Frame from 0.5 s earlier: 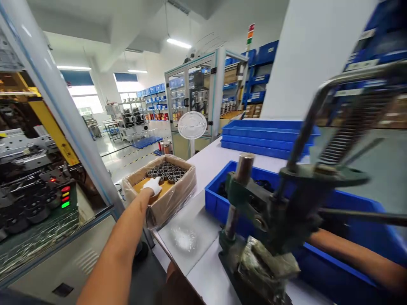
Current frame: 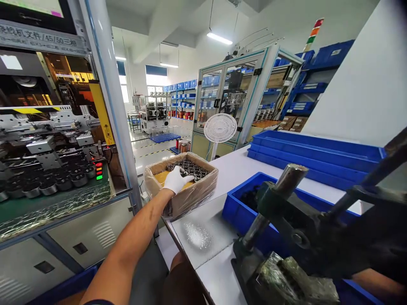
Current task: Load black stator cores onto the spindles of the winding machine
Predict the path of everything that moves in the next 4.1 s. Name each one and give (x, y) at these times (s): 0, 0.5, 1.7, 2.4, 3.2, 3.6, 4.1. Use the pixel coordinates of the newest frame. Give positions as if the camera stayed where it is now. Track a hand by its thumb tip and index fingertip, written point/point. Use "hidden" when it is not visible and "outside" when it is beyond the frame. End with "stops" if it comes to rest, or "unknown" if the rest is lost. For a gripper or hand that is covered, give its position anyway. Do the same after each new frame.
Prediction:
steel stator core: hidden (145, 247) outside (174, 300) (207, 249) (216, 236) hidden
black plastic insulator cap: hidden outside outside outside (212, 250) (218, 235) hidden
left hand: (191, 173)/(187, 173) (136, 230)/(156, 223) outside/(189, 274) outside/(188, 269) unknown

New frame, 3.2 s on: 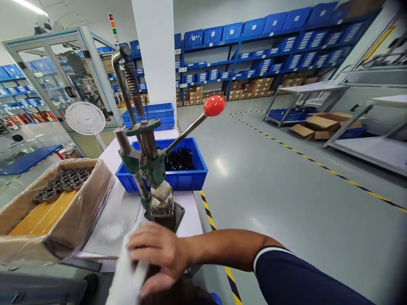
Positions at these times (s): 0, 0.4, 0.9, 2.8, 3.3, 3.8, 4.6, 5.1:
steel stator core: (117, 252) (123, 230) hidden hidden (120, 232) (159, 206) (163, 211) (164, 213)
black plastic insulator cap: (119, 249) (125, 227) hidden hidden hidden hidden hidden hidden
press lever with red knob: (194, 125) (194, 125) (194, 125) (194, 125) (199, 130) (205, 135) (189, 189) (203, 193)
right hand: (142, 295)/(134, 257) (178, 161)/(178, 158) (176, 160)/(179, 158) outside (198, 110)/(215, 112) (165, 96)/(179, 101) (178, 195)/(193, 205) (199, 205)/(211, 215)

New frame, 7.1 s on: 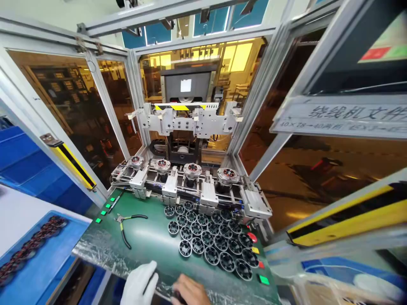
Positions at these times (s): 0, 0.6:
left hand: (153, 281)/(154, 267) (104, 247)/(112, 243)

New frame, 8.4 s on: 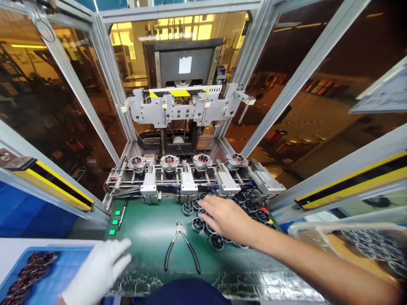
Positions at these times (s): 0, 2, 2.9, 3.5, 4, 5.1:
copper-wound stator: (136, 161) (139, 256) (139, 233) stops
copper-wound stator: (169, 160) hidden (152, 232) stops
copper-wound stator: (202, 159) hidden (203, 155) (194, 154) (123, 264) hidden
copper-wound stator: (237, 158) hidden (236, 155) (234, 154) (195, 191) (150, 251)
left hand: (125, 253)/(128, 242) (146, 268)/(141, 261) (199, 166)/(201, 153) (194, 166)/(189, 164) (126, 267)/(124, 269) (167, 255)/(159, 230)

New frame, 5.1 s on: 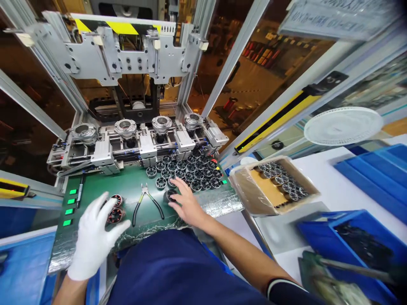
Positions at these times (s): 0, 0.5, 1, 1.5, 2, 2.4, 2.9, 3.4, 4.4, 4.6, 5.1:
steel stator core: (172, 196) (119, 215) (78, 129) (81, 134) (81, 136) (81, 134) stops
black stator core: (161, 183) (161, 183) (161, 183) (161, 183) (161, 183) (161, 183) (161, 183) (158, 189) (121, 118) (124, 121) (123, 124)
left hand: (129, 217)/(120, 199) (129, 224)/(115, 205) (96, 235)/(85, 228) (101, 235)/(90, 225) (101, 233)/(91, 226) (102, 233)/(91, 226) (102, 226)/(92, 221) (102, 225)/(94, 218) (99, 231)/(96, 224) (99, 229)/(92, 221) (100, 228)/(93, 220)
right hand: (169, 203)/(169, 202) (128, 223)/(123, 218) (81, 134)/(83, 136) (83, 136)/(85, 136) (81, 138)/(84, 136) unknown

